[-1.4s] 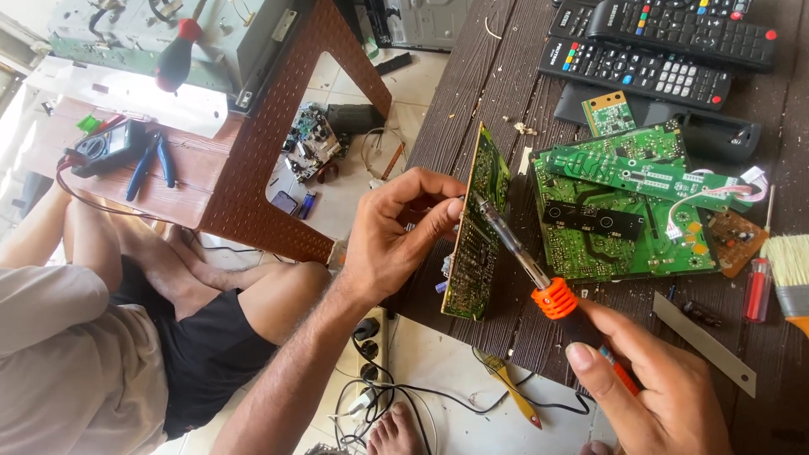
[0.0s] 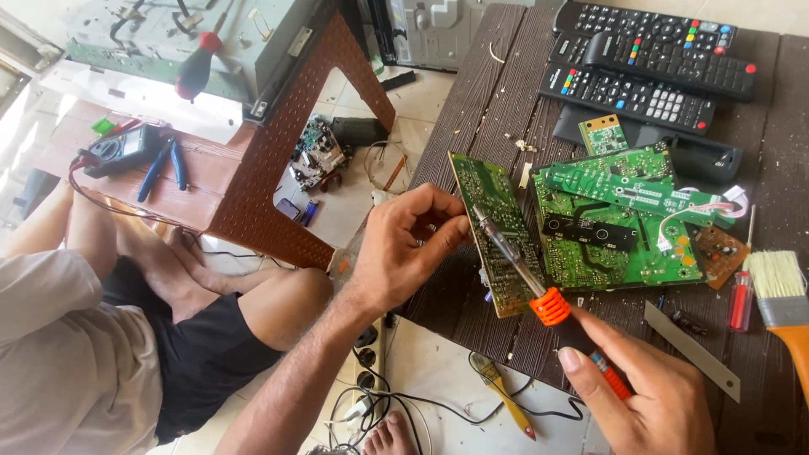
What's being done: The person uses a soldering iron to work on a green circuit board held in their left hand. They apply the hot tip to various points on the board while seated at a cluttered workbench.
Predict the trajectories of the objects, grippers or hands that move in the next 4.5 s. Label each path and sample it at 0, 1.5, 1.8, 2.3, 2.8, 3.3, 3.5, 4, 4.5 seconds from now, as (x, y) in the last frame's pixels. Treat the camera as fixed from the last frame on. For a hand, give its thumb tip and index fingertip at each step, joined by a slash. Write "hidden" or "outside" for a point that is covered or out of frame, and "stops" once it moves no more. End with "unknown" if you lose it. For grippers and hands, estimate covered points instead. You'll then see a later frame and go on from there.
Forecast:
green and tan circuit board: (497, 233) (481, 194) (479, 193) (480, 193) (483, 195) (482, 177) (481, 171) (497, 159) (503, 151)
orange and black soldering iron: (550, 307) (549, 327) (550, 329) (549, 329) (548, 329) (552, 326) (553, 327) (562, 325) (575, 317)
left hand: (470, 221)/(463, 226) (450, 234)/(453, 224) (452, 235)/(454, 224) (451, 234)/(452, 228) (454, 234)/(452, 228) (459, 222)/(459, 217) (466, 219)/(466, 218) (478, 214)/(477, 210) (496, 204)/(492, 195)
right hand: (575, 358)/(572, 308) (571, 377)/(564, 325) (574, 377)/(562, 325) (570, 377)/(563, 324) (570, 379)/(568, 323) (572, 373)/(571, 320) (573, 377)/(569, 321) (584, 372)/(581, 320) (595, 365)/(587, 316)

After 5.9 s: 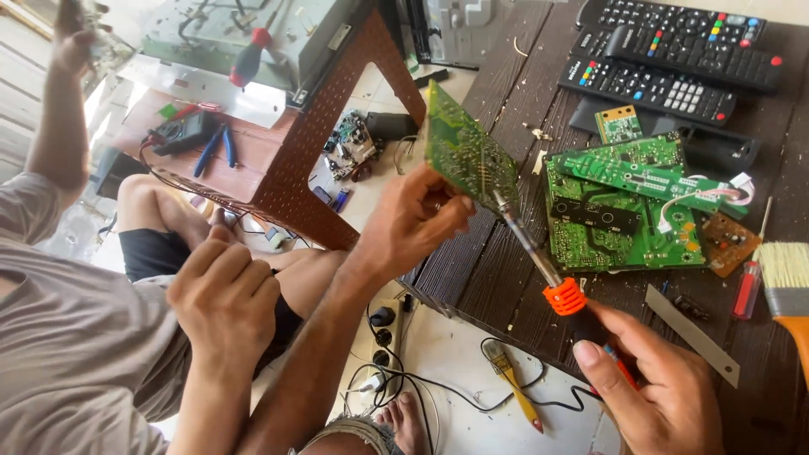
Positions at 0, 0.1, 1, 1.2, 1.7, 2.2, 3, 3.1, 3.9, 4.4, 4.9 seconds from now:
green and tan circuit board: (468, 154) (483, 151) (491, 137) (475, 139) (458, 153) (454, 155) (452, 156) (452, 156) (462, 157) stops
orange and black soldering iron: (565, 298) (580, 297) (599, 302) (583, 305) (551, 297) (549, 297) (546, 300) (546, 300) stops
left hand: (467, 195)/(467, 197) (474, 199)/(473, 197) (473, 191)/(478, 202) (460, 193)/(466, 208) (453, 202)/(457, 209) (451, 201)/(455, 214) (449, 203)/(452, 212) (450, 204)/(454, 213) (455, 204)/(463, 218) stops
right hand: (587, 349)/(574, 304) (598, 348)/(586, 303) (613, 352)/(609, 311) (598, 352)/(596, 310) (569, 340)/(567, 299) (568, 339)/(567, 298) (567, 341)/(567, 299) (566, 342)/(566, 300) (564, 344)/(557, 299) stops

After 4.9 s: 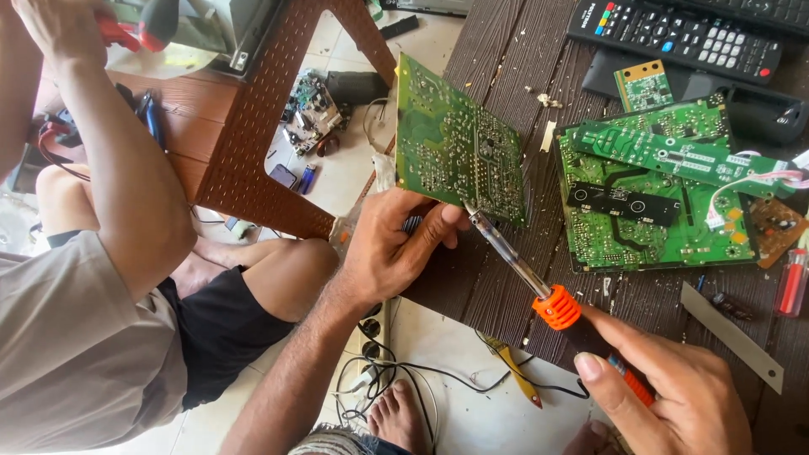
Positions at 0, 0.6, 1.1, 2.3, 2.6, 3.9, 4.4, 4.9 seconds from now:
green and tan circuit board: (460, 144) (463, 150) (449, 139) (558, 116) (497, 101) (461, 111) stops
orange and black soldering iron: (557, 308) (569, 311) (577, 307) (681, 275) (595, 299) (558, 309) stops
left hand: (458, 212)/(466, 221) (456, 210)/(464, 220) (434, 198)/(438, 213) (471, 192)/(505, 200) (466, 188)/(470, 184) (466, 204)/(462, 203) (468, 203)/(460, 204) (473, 201)/(464, 206)
right hand: (589, 364)/(575, 308) (600, 363)/(583, 312) (607, 358)/(591, 306) (688, 340)/(656, 287) (618, 355)/(605, 309) (589, 365)/(576, 298) (586, 373)/(575, 306) (590, 375)/(575, 306)

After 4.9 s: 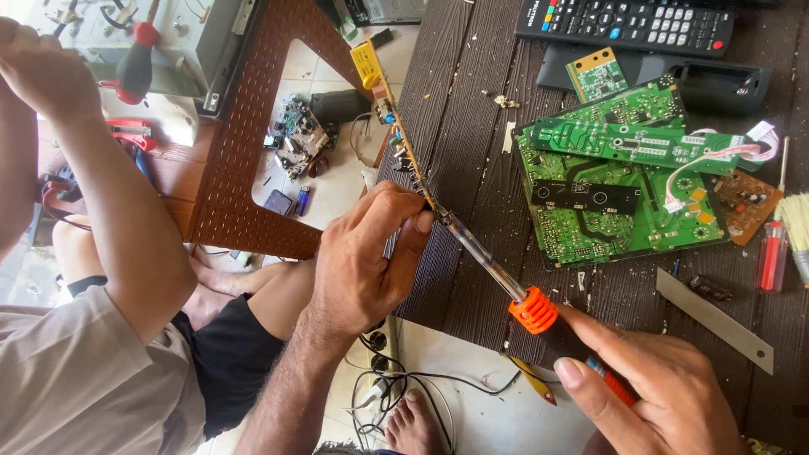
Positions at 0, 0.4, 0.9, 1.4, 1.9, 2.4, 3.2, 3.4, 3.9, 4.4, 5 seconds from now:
green and tan circuit board: (403, 131) (401, 127) (405, 128) (419, 124) (397, 133) (384, 144) stops
left hand: (425, 213)/(420, 218) (422, 211)/(419, 215) (423, 213)/(417, 217) (424, 212)/(413, 222) (412, 219)/(405, 227) (408, 224)/(400, 233) (408, 226)/(400, 234) (408, 225)/(402, 229) (408, 225)/(403, 224) (410, 226)/(402, 234) (415, 226)/(405, 234)
right hand: (570, 372)/(552, 302) (565, 372)/(548, 307) (568, 372)/(553, 301) (568, 371)/(555, 303) (562, 370)/(547, 303) (555, 372)/(539, 305) (555, 369)/(534, 302) (555, 372)/(536, 305) (557, 372)/(540, 308) stops

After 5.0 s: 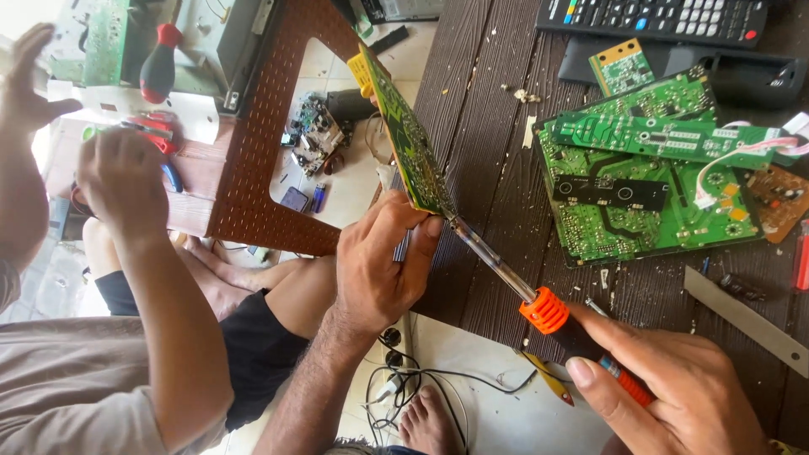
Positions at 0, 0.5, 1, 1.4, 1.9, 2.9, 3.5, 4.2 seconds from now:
green and tan circuit board: (407, 139) (420, 149) (425, 140) (424, 138) (425, 143) (409, 159) (429, 213) (439, 214)
orange and black soldering iron: (545, 311) (545, 316) (546, 316) (546, 314) (547, 314) (556, 312) (612, 299) (576, 304)
left hand: (435, 220)/(425, 228) (430, 221)/(422, 227) (427, 219)/(420, 230) (425, 219)/(418, 228) (430, 219)/(422, 229) (420, 222)/(416, 213) (407, 213)/(416, 200) (418, 199)/(431, 195)
right hand: (582, 370)/(566, 302) (581, 373)/(567, 304) (582, 373)/(565, 307) (582, 370)/(567, 303) (583, 372)/(569, 306) (594, 366)/(583, 302) (638, 356)/(628, 301) (609, 363)/(599, 299)

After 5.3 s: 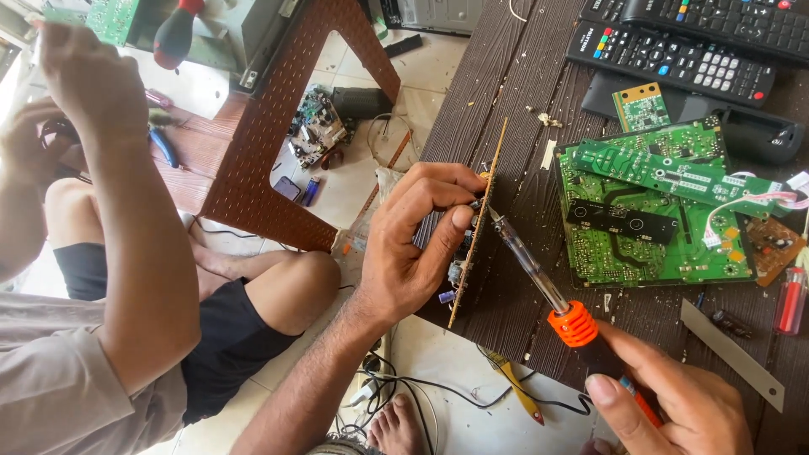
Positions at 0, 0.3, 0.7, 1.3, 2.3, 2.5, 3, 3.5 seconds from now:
orange and black soldering iron: (573, 325) (574, 325) (577, 327) (580, 326) (592, 324) (592, 324) (583, 325) (581, 329)
right hand: (601, 378)/(595, 321) (602, 379)/(597, 322) (608, 376)/(594, 322) (608, 375)/(598, 320) (620, 373)/(603, 323) (617, 376)/(602, 329) stops

